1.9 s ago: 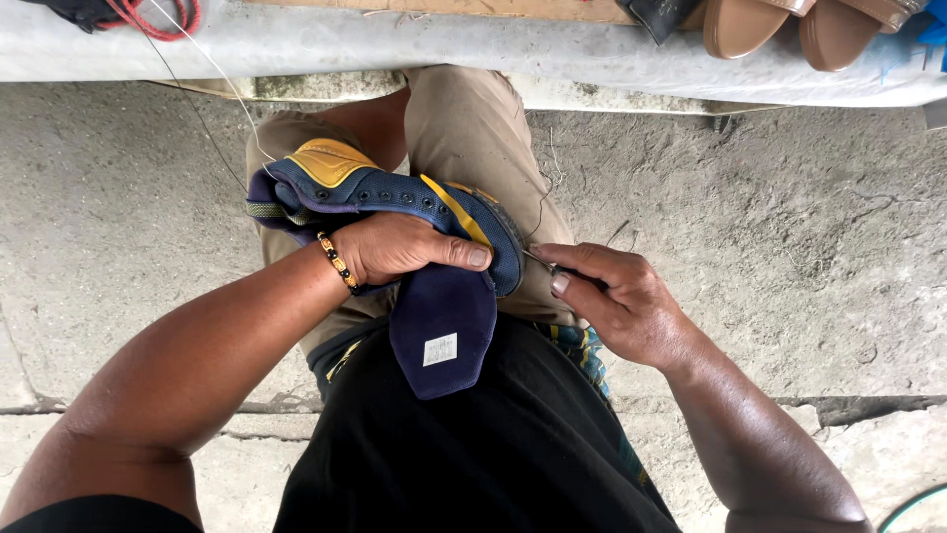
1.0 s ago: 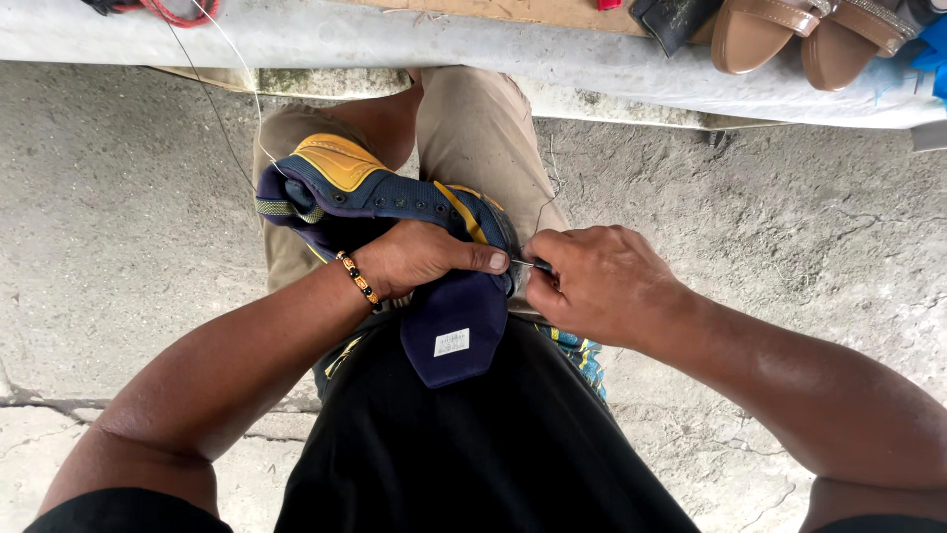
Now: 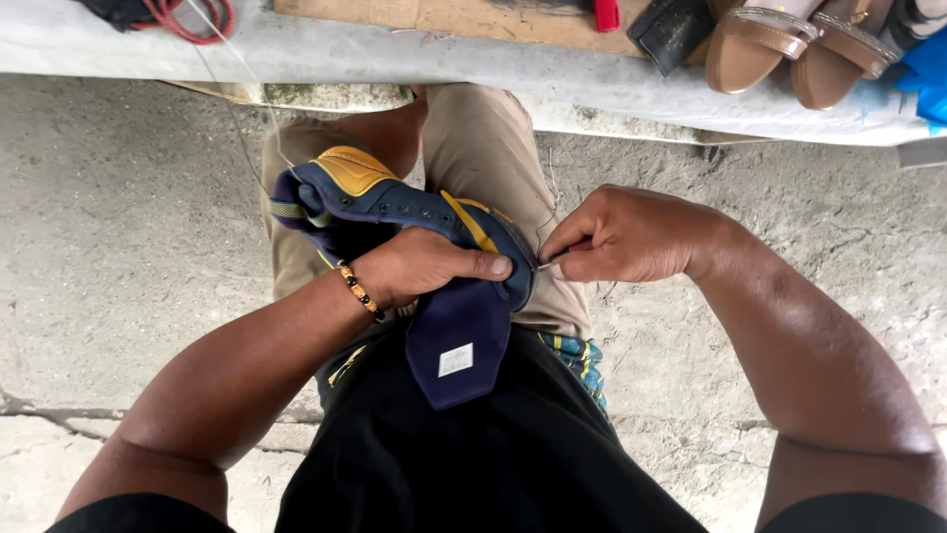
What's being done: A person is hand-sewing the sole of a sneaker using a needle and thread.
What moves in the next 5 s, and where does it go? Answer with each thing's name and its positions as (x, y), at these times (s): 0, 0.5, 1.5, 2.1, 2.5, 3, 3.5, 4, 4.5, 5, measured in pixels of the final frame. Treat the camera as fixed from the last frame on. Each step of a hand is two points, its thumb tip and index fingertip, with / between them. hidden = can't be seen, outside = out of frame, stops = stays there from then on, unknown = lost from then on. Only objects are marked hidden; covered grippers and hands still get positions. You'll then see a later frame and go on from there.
stitching awl with dark red handle: (556, 262) (564, 223) (560, 235) (556, 242) (589, 225) (568, 240) (577, 238) (590, 247) (796, 247) (569, 258)
dark sewing thread: (550, 219) (550, 219) (534, 215) (545, 222) (544, 216) (545, 218) (542, 224) (547, 235) (626, 226) (550, 232)
left hand: (520, 265)/(518, 248) (441, 241)/(414, 236) (444, 259)/(441, 267) (484, 251)/(494, 249) (440, 265)/(462, 242) (416, 239)/(430, 224) (276, 195)/(242, 234) (323, 217)/(326, 202) (372, 241)/(370, 227) (348, 216)/(288, 233)
right hand: (565, 268)/(535, 261) (560, 228)/(550, 223) (552, 239)/(541, 227) (545, 247)/(561, 250) (542, 246)/(587, 231) (522, 280)/(548, 244) (561, 247)/(558, 231) (583, 252)/(571, 237) (816, 239)/(861, 174) (517, 261)/(561, 275)

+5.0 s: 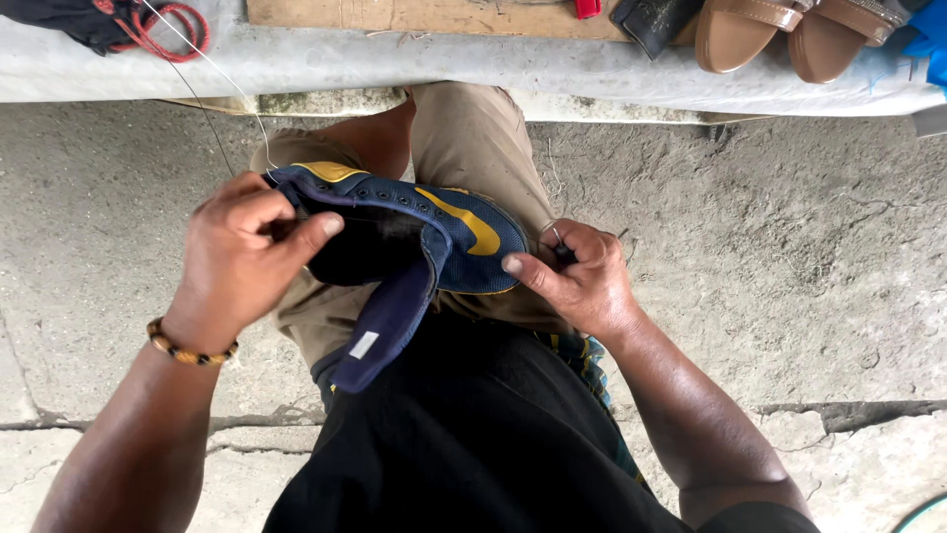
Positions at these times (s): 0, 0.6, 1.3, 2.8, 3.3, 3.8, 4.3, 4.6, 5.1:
navy and yellow sneaker: (397, 225) (404, 226) (393, 210) (372, 214) (364, 219) (407, 222) stops
stitching awl with dark red handle: (564, 252) (582, 243) (568, 260) (517, 249) (512, 240) (573, 238) (581, 233) (582, 235) (578, 252)
dark sewing thread: (539, 228) (539, 225) (552, 209) (552, 209) (552, 209) (552, 209) (552, 209) (550, 218) (556, 224)
left hand: (337, 221)/(279, 242) (444, 258)/(425, 204) (517, 263)/(507, 218) (508, 241)/(498, 222) (500, 246)/(495, 227) (339, 215)/(292, 194) (242, 301)/(250, 266) (357, 252)/(374, 236) (460, 253)/(495, 242)
right hand: (511, 258)/(557, 269) (582, 255)/(555, 222) (561, 265)/(539, 241) (523, 247)/(544, 259) (505, 248)/(525, 252) (553, 254)/(554, 232) (571, 250)/(552, 216) (573, 251)/(561, 230) (570, 252)/(563, 243)

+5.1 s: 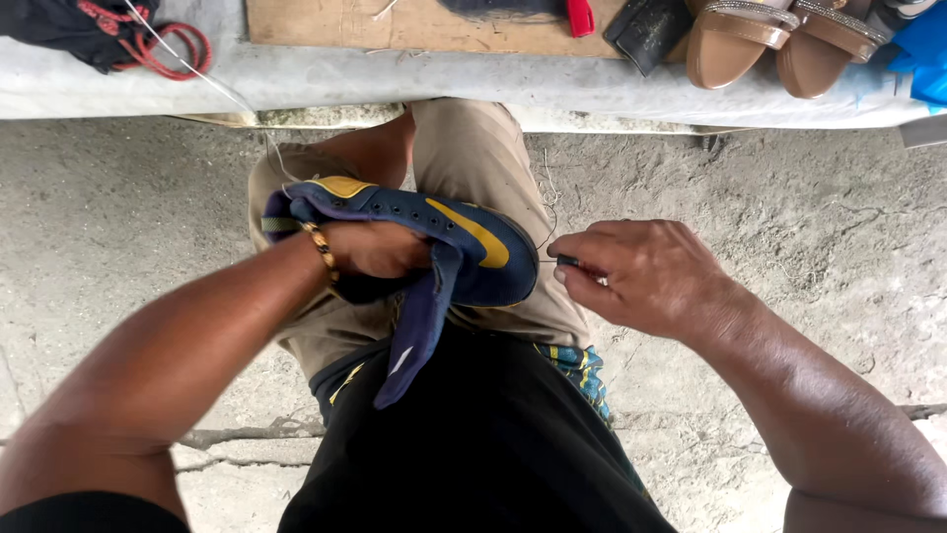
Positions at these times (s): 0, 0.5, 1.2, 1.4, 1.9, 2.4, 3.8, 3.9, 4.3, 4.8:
navy and yellow sneaker: (405, 230) (395, 240) (387, 239) (388, 239) (390, 239) (396, 240) (395, 236) (394, 236) (392, 236) (395, 224)
stitching awl with dark red handle: (570, 262) (553, 264) (663, 245) (622, 235) (553, 243) (572, 241) (563, 258) (562, 256) (588, 245) (575, 268)
dark sewing thread: (547, 234) (542, 238) (575, 223) (549, 233) (529, 228) (536, 233) (533, 233) (532, 236) (536, 231) (536, 223)
left hand: (453, 264)/(488, 252) (453, 197)/(476, 182) (450, 135)/(432, 105) (508, 204)/(512, 177) (151, 206)/(179, 204) (337, 257)/(360, 247) (368, 254)/(347, 239) (345, 247)/(306, 250) (295, 236)/(268, 253) (518, 290)/(514, 245)
right hand: (562, 262)/(555, 253) (546, 265)/(567, 267) (590, 271)/(612, 249) (563, 287)/(593, 250) (511, 260)/(543, 241) (561, 254)/(556, 232) (503, 257)/(537, 236) (503, 259)/(542, 245) (537, 255)/(541, 225) (584, 276)/(550, 252)

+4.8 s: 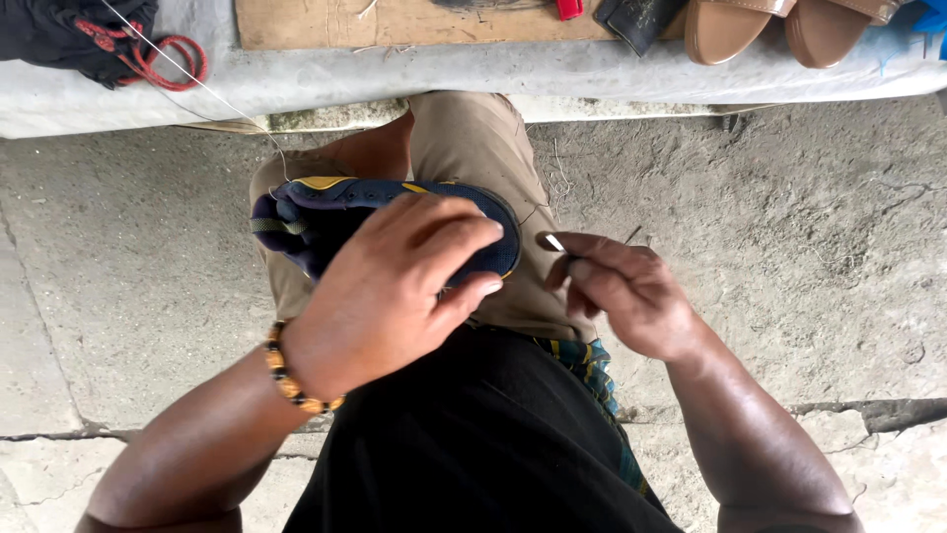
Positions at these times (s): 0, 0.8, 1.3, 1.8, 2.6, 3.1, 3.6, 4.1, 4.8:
navy and yellow sneaker: (382, 219) (381, 223) (368, 226) (366, 221) (359, 220) (384, 227) (385, 229) (386, 241) (375, 245)
stitching awl with dark red handle: (571, 258) (562, 258) (553, 244) (533, 247) (514, 236) (559, 239) (563, 247) (547, 267) (525, 252)
left hand: (502, 281)/(495, 235) (510, 263)/(496, 218) (499, 256)/(493, 217) (498, 248)/(496, 217) (489, 234)/(487, 212) (324, 239)/(345, 227) (430, 260)/(467, 211) (493, 268)/(512, 244) (487, 263)/(494, 250)
right hand: (580, 266)/(545, 242) (562, 256)/(529, 234) (550, 246)/(520, 237) (537, 243)/(525, 246) (504, 248)/(520, 237) (554, 238)/(529, 233) (556, 257)/(535, 241) (535, 272)/(558, 268) (518, 255)/(533, 255)

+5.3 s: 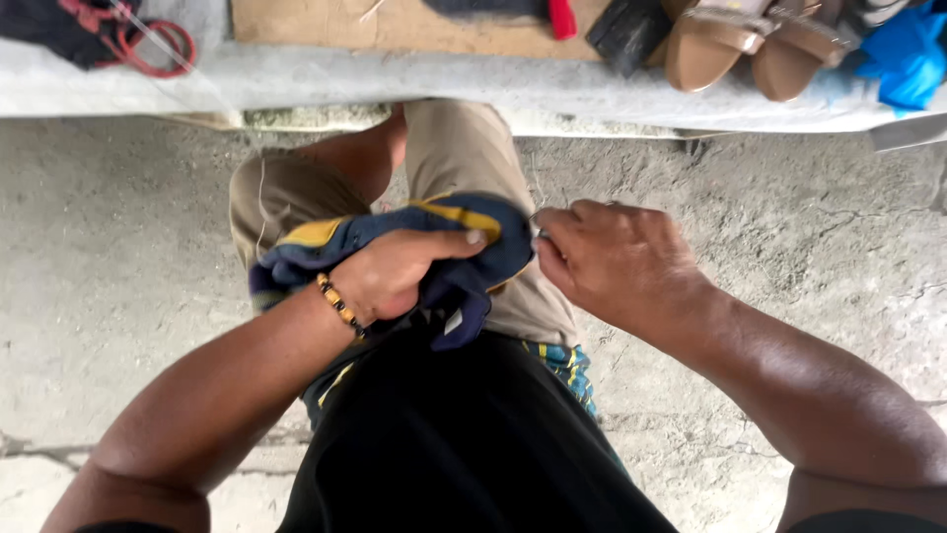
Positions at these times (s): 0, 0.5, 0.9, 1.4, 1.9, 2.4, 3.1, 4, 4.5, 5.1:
navy and yellow sneaker: (394, 240) (397, 236) (397, 250) (393, 245) (398, 238) (373, 258) (404, 238) (393, 242) (393, 237) (401, 248)
stitching awl with dark red handle: (539, 234) (558, 234) (557, 235) (554, 233) (550, 227) (550, 234) (550, 244) (582, 226) (658, 236) (567, 231)
dark sewing thread: (524, 224) (524, 224) (524, 224) hidden hidden hidden (534, 216) (544, 229) (575, 220) (533, 218)
left hand: (492, 241)/(502, 241) (392, 250)/(425, 224) (339, 254)/(348, 245) (339, 236)/(337, 233) (349, 240)/(347, 231) (323, 339)/(345, 334) (444, 271)/(472, 267) (459, 232)/(462, 236) (446, 235)/(455, 225) (268, 271)/(292, 263)
right hand: (536, 245)/(551, 228) (547, 241)/(538, 229) (549, 240)/(537, 234) (540, 236)/(533, 229) (540, 233)/(533, 223) (541, 237)/(534, 225) (542, 246)/(546, 245) (524, 245)/(591, 230) (641, 234)/(643, 239) (551, 240)/(553, 220)

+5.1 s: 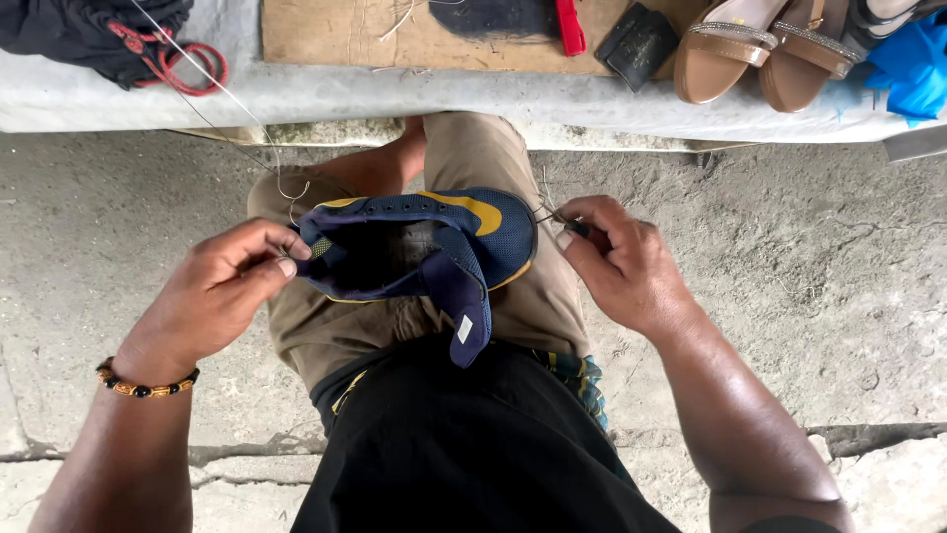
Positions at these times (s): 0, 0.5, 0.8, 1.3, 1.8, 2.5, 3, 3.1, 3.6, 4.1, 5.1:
stitching awl with dark red handle: (579, 228) (593, 235) (629, 250) (579, 238) (570, 238) (582, 250) (566, 254) (576, 258) (577, 264) (581, 263) (550, 245)
dark sewing thread: (545, 215) (551, 221) (568, 223) (549, 217) (546, 226) hidden hidden hidden (552, 226) (552, 226) hidden
left hand: (287, 265)/(309, 258) (275, 249)/(286, 248) (288, 273)/(281, 290) (361, 265)/(382, 238) (305, 242)/(278, 276) (417, 233)/(433, 260) (485, 247)/(504, 233) (485, 250)/(502, 234) (483, 248)/(497, 234) (499, 257)/(513, 235) (510, 253)/(509, 247)
right hand: (563, 238)/(564, 217) (583, 238)/(573, 223) (633, 256)/(611, 240) (542, 246)/(543, 196) (519, 239)/(553, 250) (549, 271)/(554, 227) (544, 268)/(540, 230) (577, 261)/(550, 234) (572, 265)/(544, 238) (581, 262)/(548, 239) (540, 249)/(541, 261)

